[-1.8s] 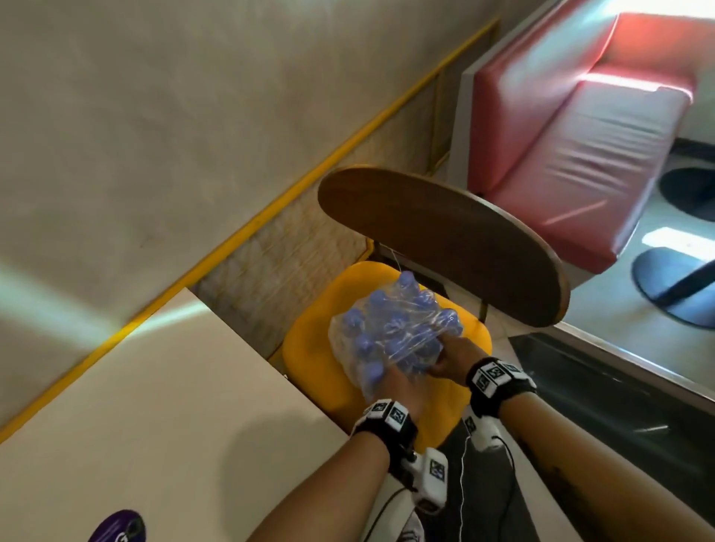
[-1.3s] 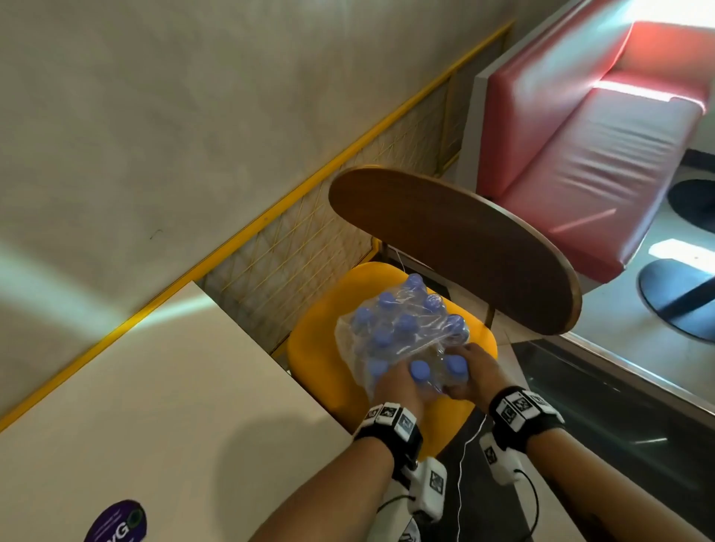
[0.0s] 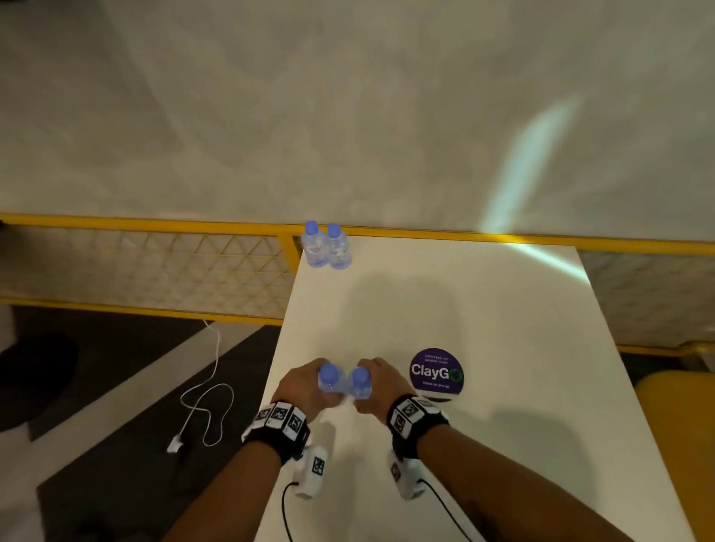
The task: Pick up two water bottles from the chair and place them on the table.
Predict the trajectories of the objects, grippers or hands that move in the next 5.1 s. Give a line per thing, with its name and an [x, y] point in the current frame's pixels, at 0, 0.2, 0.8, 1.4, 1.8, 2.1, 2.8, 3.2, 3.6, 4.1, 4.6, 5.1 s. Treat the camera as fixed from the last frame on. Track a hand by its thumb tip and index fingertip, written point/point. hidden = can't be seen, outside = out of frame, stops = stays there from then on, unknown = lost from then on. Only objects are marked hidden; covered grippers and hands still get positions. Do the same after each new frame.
small water bottle with blue cap: hidden hidden hidden outside outside outside [535, 436] [409, 384] [394, 385] stops
small water bottle with blue cap: hidden hidden hidden outside outside outside [646, 525] [457, 409] [425, 388] stops
left hand: [348, 398]/[336, 378] [345, 400]/[334, 380] [482, 461]/[458, 450] outside outside outside [557, 474]/[535, 440] [419, 410]/[408, 378] [400, 407]/[392, 376] [432, 418]/[412, 354] outside outside
right hand: [356, 408]/[359, 384] [356, 403]/[360, 379] [562, 495]/[563, 479] outside outside outside outside/[637, 507] [454, 436]/[454, 401] [423, 411]/[424, 383] [465, 429]/[474, 393] outside outside

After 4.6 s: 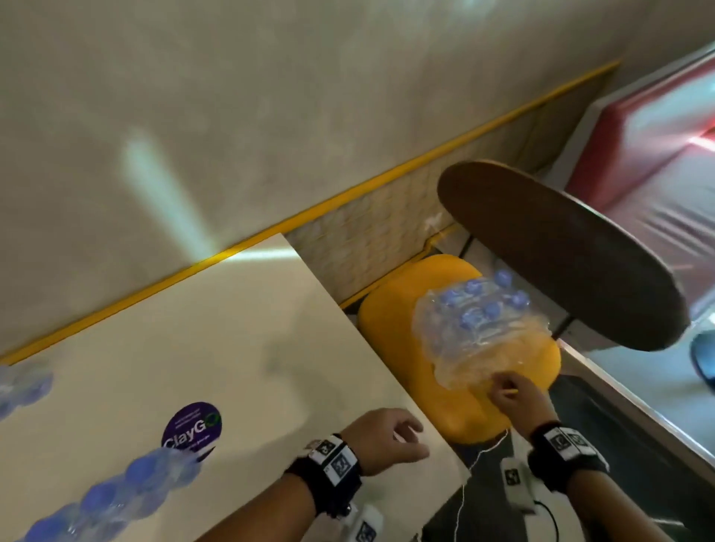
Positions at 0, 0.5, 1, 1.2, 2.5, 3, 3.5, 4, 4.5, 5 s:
small water bottle with blue cap: hidden hidden [470, 342] [461, 363] outside outside outside stops
small water bottle with blue cap: hidden hidden [496, 341] [498, 355] outside stops
left hand: [431, 454]/[423, 434] [495, 349]/[484, 339] [490, 350]/[495, 328] [479, 363]/[475, 338] outside outside [247, 516]/[234, 520] [491, 409]/[480, 366] [469, 336]/[448, 319] [506, 373]/[492, 333]
right hand: [489, 396]/[491, 385] [488, 345]/[494, 328] [485, 353]/[493, 331] [489, 374]/[496, 337] outside outside [362, 450]/[367, 446] [512, 351]/[522, 335] [494, 328]/[502, 328] [498, 366]/[508, 335]

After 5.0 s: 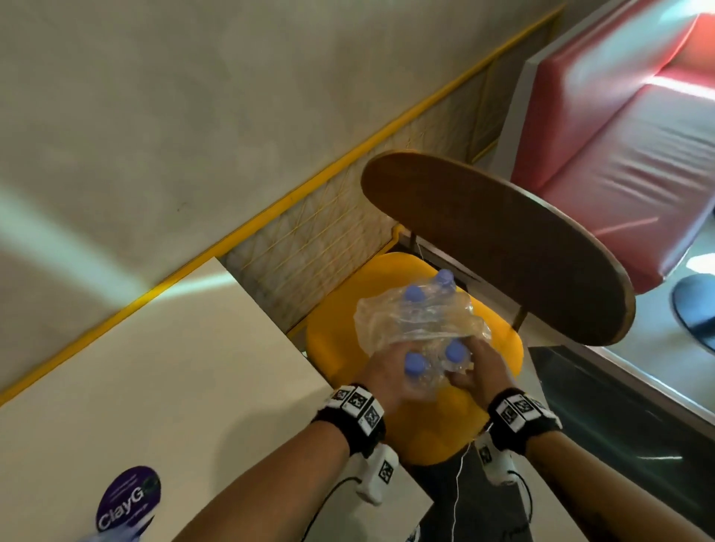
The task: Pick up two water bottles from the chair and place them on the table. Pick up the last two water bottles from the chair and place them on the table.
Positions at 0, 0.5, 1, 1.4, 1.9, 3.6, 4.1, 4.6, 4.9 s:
small water bottle with blue cap: [419, 371] [202, 508] outside outside hidden hidden hidden hidden hidden
small water bottle with blue cap: [456, 356] [298, 503] outside outside outside stops
small water bottle with blue cap: [414, 300] [414, 300] hidden hidden hidden hidden [396, 396] [112, 518] outside
small water bottle with blue cap: [445, 285] [445, 285] hidden hidden hidden hidden [435, 361] [284, 526] outside
left hand: [442, 396]/[428, 348] [215, 536]/[201, 487] outside outside outside unknown
right hand: [443, 379]/[452, 341] outside/[289, 496] outside outside outside unknown

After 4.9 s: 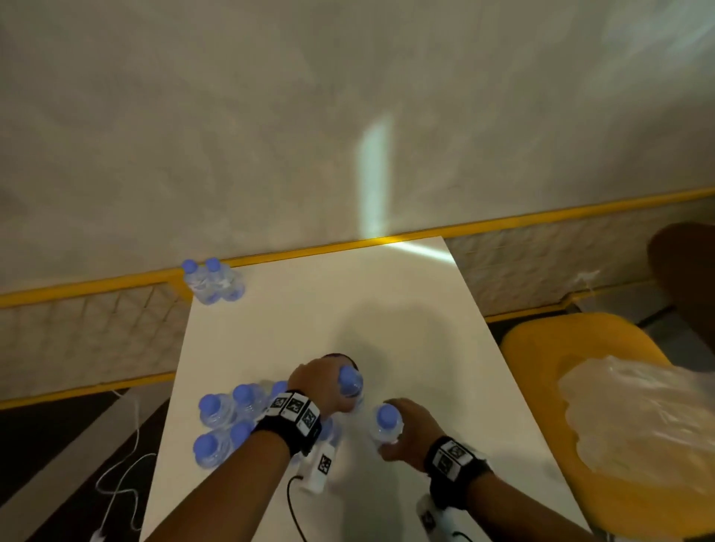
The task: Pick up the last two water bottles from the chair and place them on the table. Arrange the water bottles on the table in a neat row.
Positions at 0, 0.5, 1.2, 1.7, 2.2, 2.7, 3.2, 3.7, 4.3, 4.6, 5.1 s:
small water bottle with blue cap: [217, 410] [217, 410] [217, 410] [214, 410] [222, 386] [222, 305] [221, 302] stops
small water bottle with blue cap: [250, 400] [250, 400] [250, 400] [250, 400] [250, 400] [250, 400] [250, 400] [250, 400] [250, 400] [253, 402] [242, 387]
small water bottle with blue cap: [212, 448] [212, 448] [218, 444] [221, 442] [201, 422] [195, 322] [200, 304] [199, 304] stops
small water bottle with blue cap: [387, 425] [355, 422] stops
left hand: [356, 403]/[351, 380] [344, 408]/[344, 385] [293, 389]/[290, 361] [212, 452]/[216, 430] [183, 415]/[180, 409] [181, 309]/[180, 307] [184, 288]/[191, 285] [183, 291]/[188, 284] [238, 378]/[242, 372] [241, 411]/[254, 392] [240, 388]/[241, 374]
right hand: [381, 456]/[384, 426] [350, 441]/[353, 423] [350, 435]/[361, 377] [206, 408]/[198, 398] [216, 378]/[220, 374] [212, 298]/[218, 294] [207, 283]/[210, 286] [205, 275]/[205, 277] [222, 420]/[226, 418] [246, 442]/[244, 440] [244, 419]/[248, 416]

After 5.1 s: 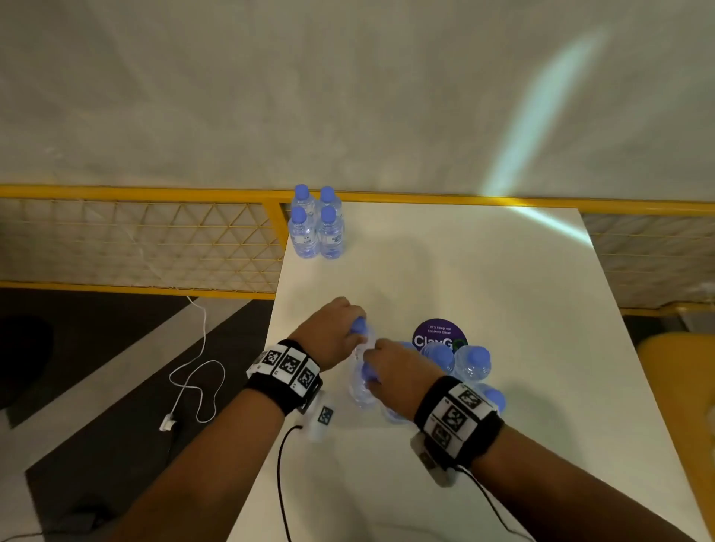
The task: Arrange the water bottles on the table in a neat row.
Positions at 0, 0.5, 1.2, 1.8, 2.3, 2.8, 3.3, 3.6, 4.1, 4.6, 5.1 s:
small water bottle with blue cap: [359, 336] [369, 214] [357, 205] stops
small water bottle with blue cap: [399, 356] [399, 356] [399, 356] [399, 356] [399, 356] [408, 355] [397, 244] [392, 204] [384, 208] [386, 202] [386, 202]
small water bottle with blue cap: [365, 382] [376, 250] [361, 235] [355, 231] stops
small water bottle with blue cap: [398, 402] [398, 402] [398, 402] [398, 402] [398, 402] [395, 398] [402, 296] [399, 237] [387, 236] [389, 230] [389, 230]
left hand: [362, 339]/[360, 324] [370, 207]/[366, 201] [354, 201]/[357, 189] [351, 196]/[353, 185] [407, 338]/[406, 329] [401, 355]/[403, 346] [404, 239]/[397, 227] [395, 201]/[388, 192] [376, 204]/[385, 189] [377, 204]/[381, 190] [452, 360]/[451, 347]
right hand: [372, 376]/[375, 373] [376, 236]/[387, 235] [356, 219]/[362, 210] [352, 227]/[363, 214] [401, 376]/[395, 359] [421, 408]/[402, 392] [409, 289]/[404, 277] [403, 233]/[401, 221] [388, 226]/[385, 211] [398, 236]/[400, 219] [448, 382]/[438, 362]

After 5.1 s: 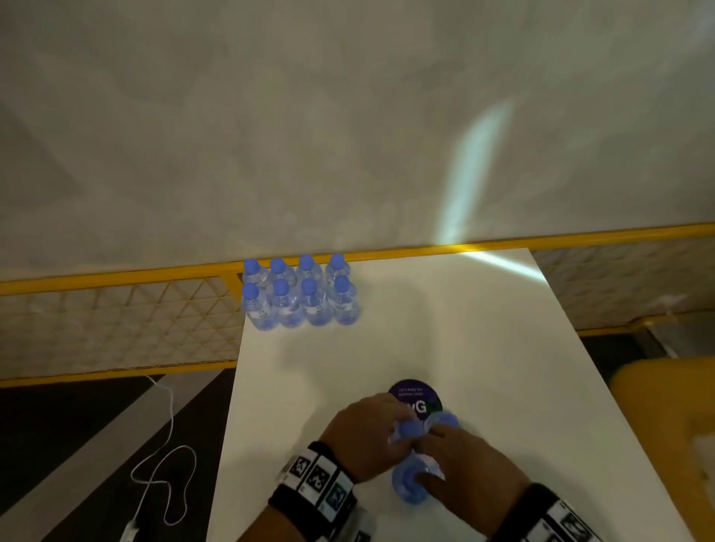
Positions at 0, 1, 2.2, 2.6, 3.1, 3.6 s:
small water bottle with blue cap: [409, 432] [380, 303] [365, 267] stops
small water bottle with blue cap: [411, 479] [398, 371] [370, 296] [373, 299] [373, 299] hidden
small water bottle with blue cap: [442, 425] [442, 425] [442, 425] [442, 425] [449, 434] [415, 296]
left hand: [417, 441]/[416, 423] [381, 293]/[379, 279] [357, 267]/[362, 253] [430, 385]/[434, 380] [452, 436]/[451, 416] [414, 289]/[412, 279]
right hand: [415, 470]/[404, 444] [399, 366]/[409, 357] [368, 294]/[375, 276] [430, 398]/[433, 400] [467, 489]/[456, 473] [460, 482]/[454, 470]

